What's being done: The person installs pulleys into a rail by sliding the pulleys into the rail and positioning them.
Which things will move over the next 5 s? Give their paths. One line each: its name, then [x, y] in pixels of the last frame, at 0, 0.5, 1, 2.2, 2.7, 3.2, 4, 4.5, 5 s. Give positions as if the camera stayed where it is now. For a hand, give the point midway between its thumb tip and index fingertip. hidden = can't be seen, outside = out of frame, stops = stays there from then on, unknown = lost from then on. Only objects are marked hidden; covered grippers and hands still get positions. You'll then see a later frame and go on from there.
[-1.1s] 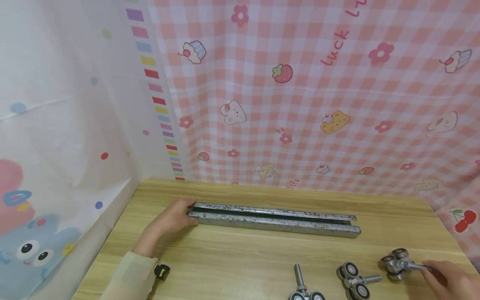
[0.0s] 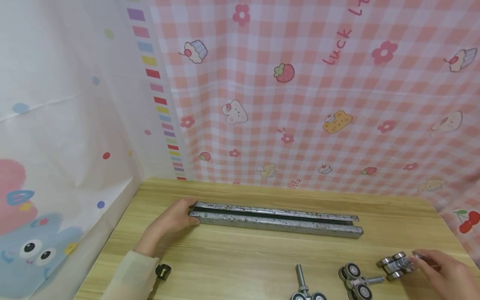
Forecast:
metal four-wheel pulley with bolt: [397, 265] [398, 262] [397, 255] [389, 237] [384, 231] [378, 229] [373, 229] [370, 229] [367, 228]
right hand: [405, 251] [404, 247] [402, 241] [393, 221] [386, 216] [378, 214] [373, 214] [368, 214] [364, 213]

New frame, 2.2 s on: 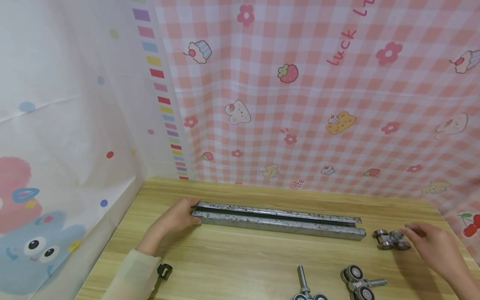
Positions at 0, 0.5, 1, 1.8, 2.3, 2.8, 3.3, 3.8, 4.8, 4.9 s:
metal four-wheel pulley with bolt: [392, 239] [387, 234] [381, 231] [376, 231] [372, 231] [370, 229] [364, 228] [357, 226] [339, 222] [339, 222]
right hand: [396, 224] [389, 218] [381, 216] [376, 216] [370, 215] [367, 215] [360, 216] [352, 214] [334, 213] [333, 213]

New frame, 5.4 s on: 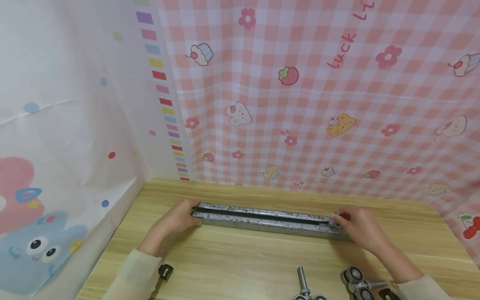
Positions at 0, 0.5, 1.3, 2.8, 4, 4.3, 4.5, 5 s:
metal four-wheel pulley with bolt: [331, 223] [325, 221] [316, 221] [296, 219] [279, 216] [274, 216] [271, 216] [266, 215]
right hand: [326, 214] [320, 214] [311, 215] [291, 213] [275, 212] [271, 212] [268, 212] [263, 210]

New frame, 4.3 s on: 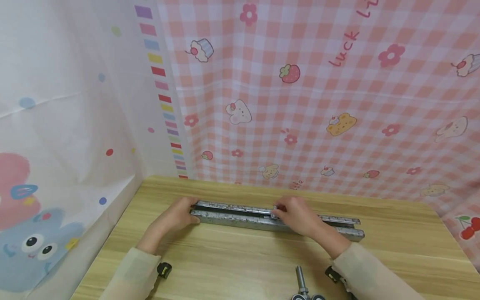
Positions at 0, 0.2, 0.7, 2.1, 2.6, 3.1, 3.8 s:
metal four-wheel pulley with bolt: [273, 215] [270, 215] [265, 215] [249, 212] [240, 212] [232, 211] [224, 209]
right hand: [270, 211] [267, 211] [262, 209] [247, 207] [239, 207] [233, 207] [224, 205]

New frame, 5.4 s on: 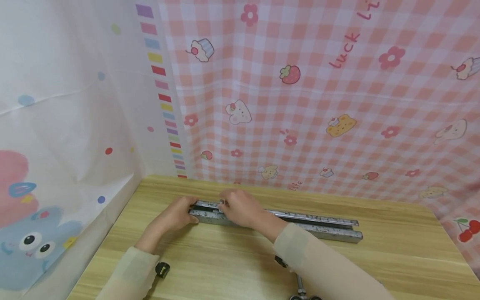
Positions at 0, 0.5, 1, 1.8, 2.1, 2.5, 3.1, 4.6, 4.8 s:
metal four-wheel pulley with bolt: hidden hidden [355, 286] [355, 286] [355, 286] [355, 286] [356, 286] [343, 284] [348, 282]
right hand: [218, 201] [239, 198] [288, 204] [359, 234] [363, 262] [360, 280] [366, 282] [342, 274] [348, 272]

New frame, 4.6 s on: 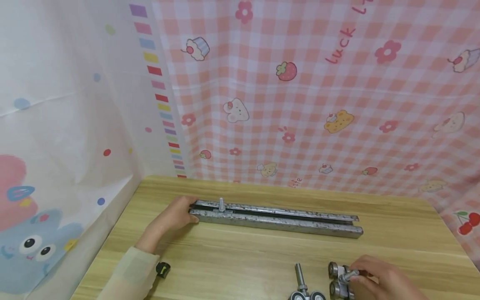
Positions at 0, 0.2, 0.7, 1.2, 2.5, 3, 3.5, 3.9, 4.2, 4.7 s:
metal four-wheel pulley with bolt: [343, 280] [348, 278] [354, 273] [358, 267] [375, 251] [384, 243] [386, 235] [381, 233] [376, 231] [371, 230]
right hand: [342, 270] [349, 268] [360, 263] [362, 255] [380, 237] [389, 229] [392, 220] [386, 218] [378, 216] [371, 216]

